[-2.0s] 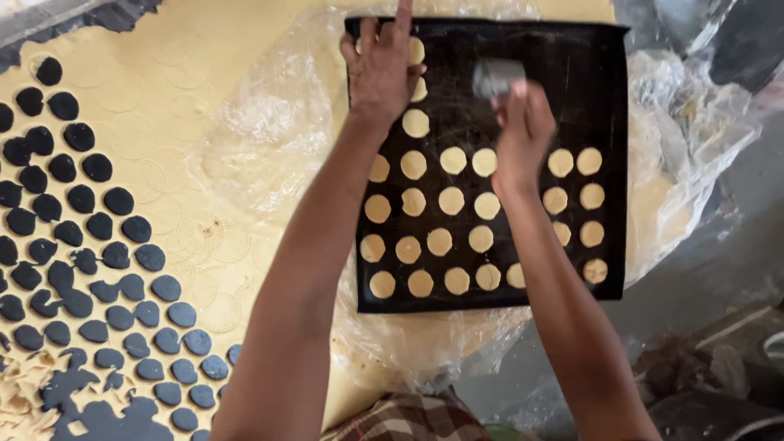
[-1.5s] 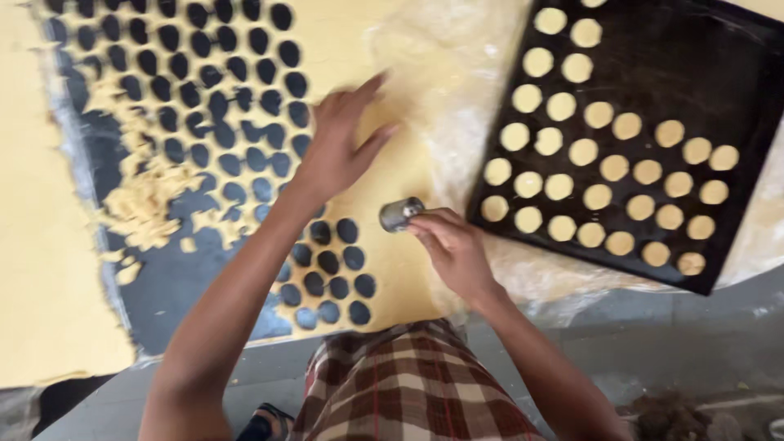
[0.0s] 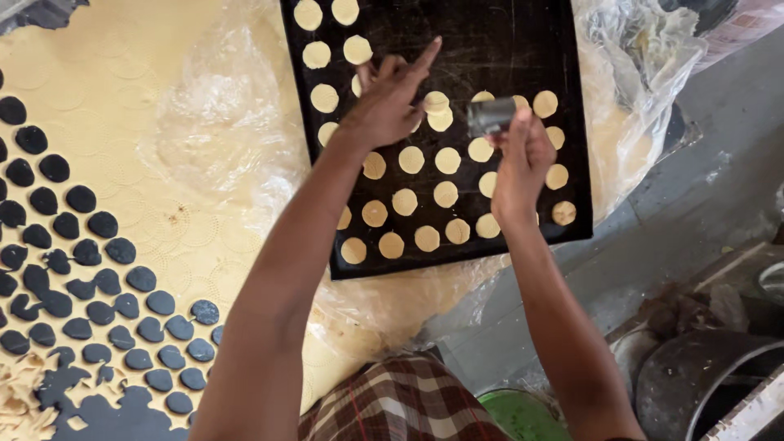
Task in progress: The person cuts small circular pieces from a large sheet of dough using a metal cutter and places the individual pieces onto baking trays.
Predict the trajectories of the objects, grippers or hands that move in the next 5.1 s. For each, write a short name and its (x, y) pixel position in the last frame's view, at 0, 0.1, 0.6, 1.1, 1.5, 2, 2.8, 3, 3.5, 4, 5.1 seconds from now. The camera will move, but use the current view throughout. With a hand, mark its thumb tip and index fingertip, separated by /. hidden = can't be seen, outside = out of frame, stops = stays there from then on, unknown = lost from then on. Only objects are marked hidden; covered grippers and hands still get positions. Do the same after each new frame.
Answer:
metal round cutter: (490, 116) (498, 124) (509, 194) (479, 210) (236, 309) (211, 282) (432, 52) (241, 260) (196, 281) outside (230, 221)
round dough piece: (435, 103) (431, 102) (430, 105) (423, 90) stops
left hand: (423, 111)/(437, 41) (440, 124)/(448, 47) (452, 120)/(451, 49) (404, 105)/(373, 36) (176, 347)/(131, 337) (198, 354)/(157, 339) (216, 311)/(165, 299) (219, 322)/(170, 303) (236, 327)/(175, 311) (254, 316)/(187, 295) (237, 334)/(163, 319)
right hand: (527, 115)/(499, 126) (535, 127)/(506, 139) (547, 190)/(523, 199) (501, 216)/(486, 221) (267, 326)/(247, 320) (215, 279)/(214, 275) (432, 72)/(436, 81) (260, 276)/(260, 264) (193, 269)/(199, 266) outside (227, 194)/(241, 210)

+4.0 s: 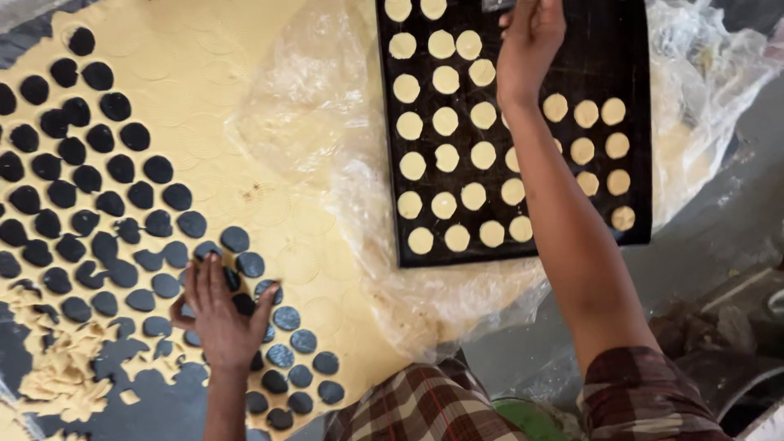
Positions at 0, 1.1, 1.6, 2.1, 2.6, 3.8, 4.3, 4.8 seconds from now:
metal round cutter: (496, 4) (267, 185) (576, 91) (564, 169) (213, 207) (567, 64) (166, 201) (185, 156)
round dough piece: (468, 45) (468, 45) (468, 45) (453, 52) (448, 72) stops
round dough piece: hidden (266, 195) (459, 102) stops
left hand: (272, 286)/(210, 259) (256, 298)/(188, 274) (439, 113)/(456, 64) (453, 73)/(454, 7) (218, 339)/(148, 327) (223, 278)/(157, 256) (217, 293)/(174, 272) (224, 295)/(181, 273)
right hand: outside (270, 157)/(278, 176) (591, 91)/(577, 108) (579, 175)/(565, 184) (236, 220)/(217, 213) (592, 52)/(568, 62) (188, 209)/(175, 203) (172, 130)/(186, 141)

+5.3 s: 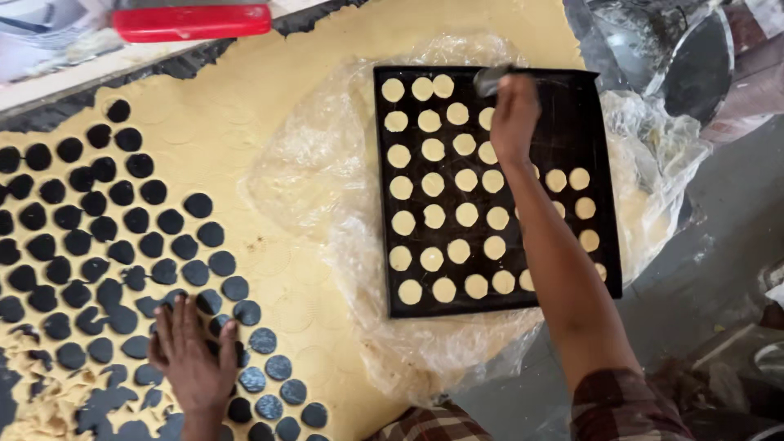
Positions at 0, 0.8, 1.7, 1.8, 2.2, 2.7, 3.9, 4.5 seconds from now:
metal round cutter: (492, 81) (195, 159) (564, 131) (575, 134) (515, 195) (311, 352) (360, 370) (540, 90)
round dough piece: (319, 147) (476, 81) stops
small clump of dough scraps: hidden hidden hidden hidden hidden (237, 401) (235, 365) (265, 346)
left hand: (231, 320)/(187, 298) (243, 301)/(204, 279) (474, 162)/(487, 126) (482, 143)/(511, 97) (455, 154)/(501, 118) outside/(267, 394) (331, 422)/(327, 414) (280, 373)/(276, 355)
right hand: (513, 73)/(513, 89) (212, 170)/(192, 166) (582, 128)/(570, 136) (591, 144)/(575, 153) (537, 197)/(526, 203) (328, 360)/(322, 352) (367, 356)/(366, 357) (550, 97)/(542, 104)

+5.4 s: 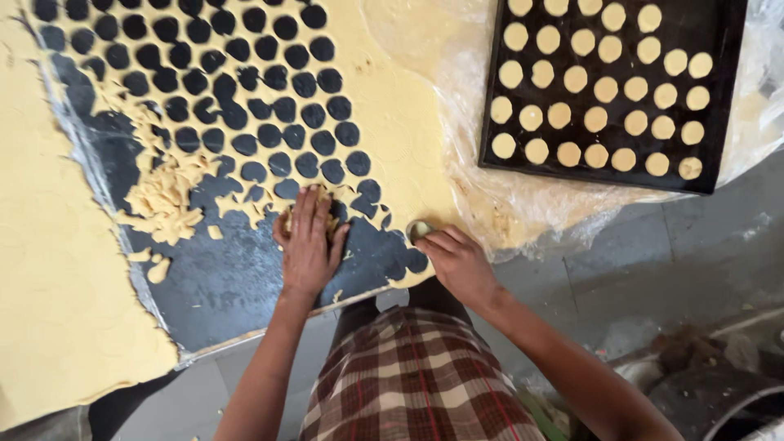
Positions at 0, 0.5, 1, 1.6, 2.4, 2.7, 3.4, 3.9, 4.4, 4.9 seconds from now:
metal round cutter: (420, 232) (593, 78) (708, 2) (402, 206) (767, 55) (745, 133) (391, 151) (492, 112) (763, 2) (392, 163)
round dough piece: hidden (566, 80) hidden hidden outside stops
round dough piece: hidden hidden hidden hidden hidden hidden hidden (474, 123) (688, 4) (688, 4)
small clump of dough scraps: (314, 211) (338, 208) (351, 190) (308, 219) (308, 219) (308, 219) (298, 187) (305, 213) stops
left hand: (346, 227)/(324, 193) (365, 225)/(348, 196) (374, 212)/(359, 182) (382, 226)/(374, 200) (681, 80)/(715, 45) (646, 81)/(684, 47) (335, 211)/(311, 186) (392, 190)/(380, 159) (410, 174)/(407, 135) (356, 197)/(329, 169)
right hand: (431, 254)/(419, 244) (633, 70)/(622, 82) (702, 31)/(696, 28) (415, 223)/(403, 212) outside/(771, 60) (766, 142)/(746, 144) (409, 173)/(400, 163) (520, 90)/(507, 103) outside/(754, 2) (404, 177)/(394, 172)

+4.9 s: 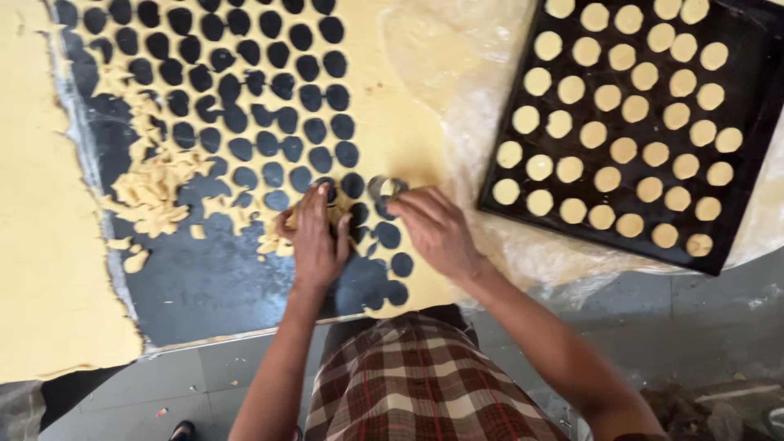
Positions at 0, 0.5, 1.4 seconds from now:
metal round cutter: (387, 191) (420, 161) (704, 169)
left hand: (347, 218)/(323, 188) (347, 223)/(322, 192) (621, 43)/outside
right hand: (398, 207)/(388, 202) (436, 138)/(432, 162) (726, 183)/(703, 183)

